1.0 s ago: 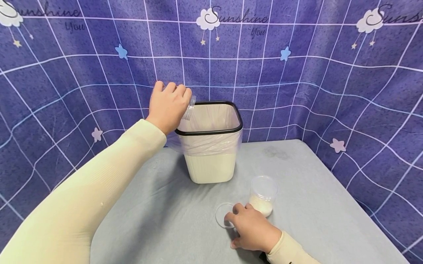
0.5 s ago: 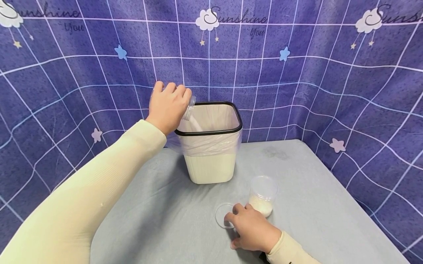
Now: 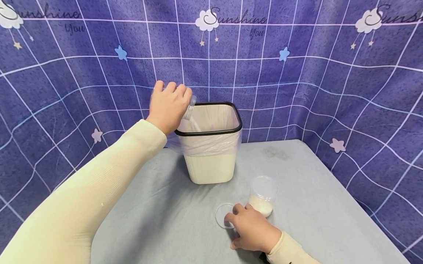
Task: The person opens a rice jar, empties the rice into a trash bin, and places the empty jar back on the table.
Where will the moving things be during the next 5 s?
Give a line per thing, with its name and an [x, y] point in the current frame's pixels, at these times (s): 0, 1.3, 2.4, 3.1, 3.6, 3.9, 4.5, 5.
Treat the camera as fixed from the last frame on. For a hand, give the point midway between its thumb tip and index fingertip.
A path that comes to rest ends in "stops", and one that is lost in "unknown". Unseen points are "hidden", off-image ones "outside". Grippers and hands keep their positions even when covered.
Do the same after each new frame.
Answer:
clear plastic jar without lid: [176, 103] [175, 99] [181, 95] [184, 95] [188, 93] [190, 96] [194, 101] [194, 100]
left hand: [176, 97] [180, 93] [190, 94] [197, 101] [198, 104] [198, 108] stops

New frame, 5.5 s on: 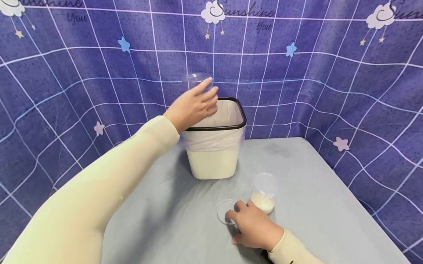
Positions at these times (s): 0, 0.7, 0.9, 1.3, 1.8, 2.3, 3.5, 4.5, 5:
clear plastic jar without lid: [199, 93] [199, 83] [199, 89] [196, 88] [190, 86] [180, 90] [185, 99] [175, 109] [174, 120]
left hand: [205, 103] [207, 99] [207, 102] [206, 101] [195, 86] [180, 89] [185, 97] [173, 103] [172, 114]

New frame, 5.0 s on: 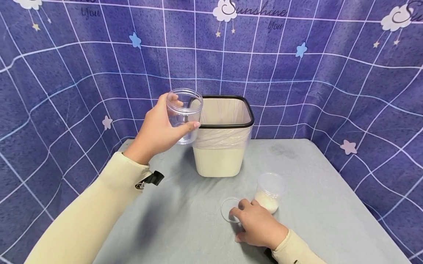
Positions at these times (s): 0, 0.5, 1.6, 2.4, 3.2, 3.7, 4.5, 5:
clear plastic jar without lid: [184, 116] [190, 140] [187, 183] [176, 191] [169, 194] [165, 196] stops
round clear plastic lid: [232, 210] [232, 210] [232, 210] [232, 210] [218, 209] [203, 207] [195, 205] [194, 205]
left hand: [183, 110] [188, 135] [185, 182] [175, 188] [165, 193] [160, 193] stops
right hand: [229, 228] [228, 229] [228, 228] [226, 225] [213, 207] [199, 204] [189, 203] [189, 203]

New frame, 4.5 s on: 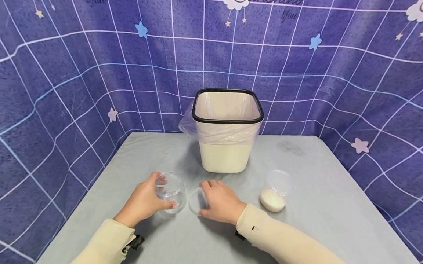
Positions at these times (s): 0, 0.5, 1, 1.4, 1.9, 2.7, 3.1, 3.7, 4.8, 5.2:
left hand: [166, 190] [166, 192] [166, 191] [165, 184] [180, 182] [196, 184] [218, 188] [227, 190] [239, 189] [243, 189]
right hand: [195, 199] [195, 199] [196, 200] [203, 202] [213, 201] [230, 198] [239, 196] [247, 193] [256, 184] [261, 183]

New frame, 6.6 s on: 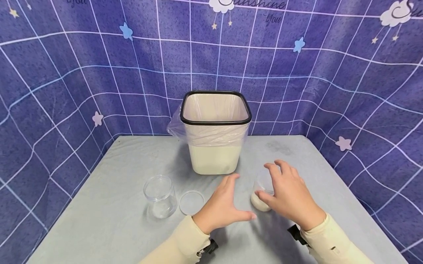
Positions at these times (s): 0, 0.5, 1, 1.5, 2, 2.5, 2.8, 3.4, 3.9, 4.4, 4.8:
lidded clear jar of rice: [265, 191] [265, 191] [265, 191] [265, 191] [258, 188] [254, 191] [251, 191] [249, 191] [246, 195] stops
left hand: [242, 194] [245, 195] [246, 195] [246, 196] [245, 195] [245, 196] [245, 195] [242, 197] [237, 200] stops
right hand: [258, 178] [258, 179] [260, 178] [259, 178] [256, 173] [253, 174] [253, 174] [251, 174] [248, 177] [245, 179] [244, 179]

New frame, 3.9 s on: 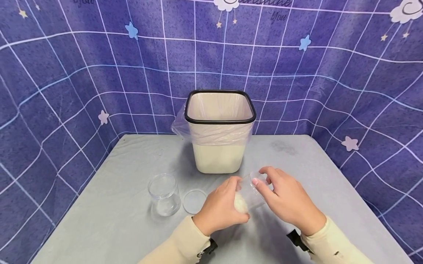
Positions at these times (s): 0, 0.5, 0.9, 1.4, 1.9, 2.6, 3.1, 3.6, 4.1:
lidded clear jar of rice: [249, 194] [248, 196] [247, 197] [249, 198] [249, 198] [248, 199] [247, 200] stops
left hand: [240, 199] [238, 200] [238, 201] [240, 204] [239, 205] [239, 206] [238, 207] [238, 210] [239, 212]
right hand: [252, 176] [248, 178] [248, 179] [250, 181] [249, 182] stops

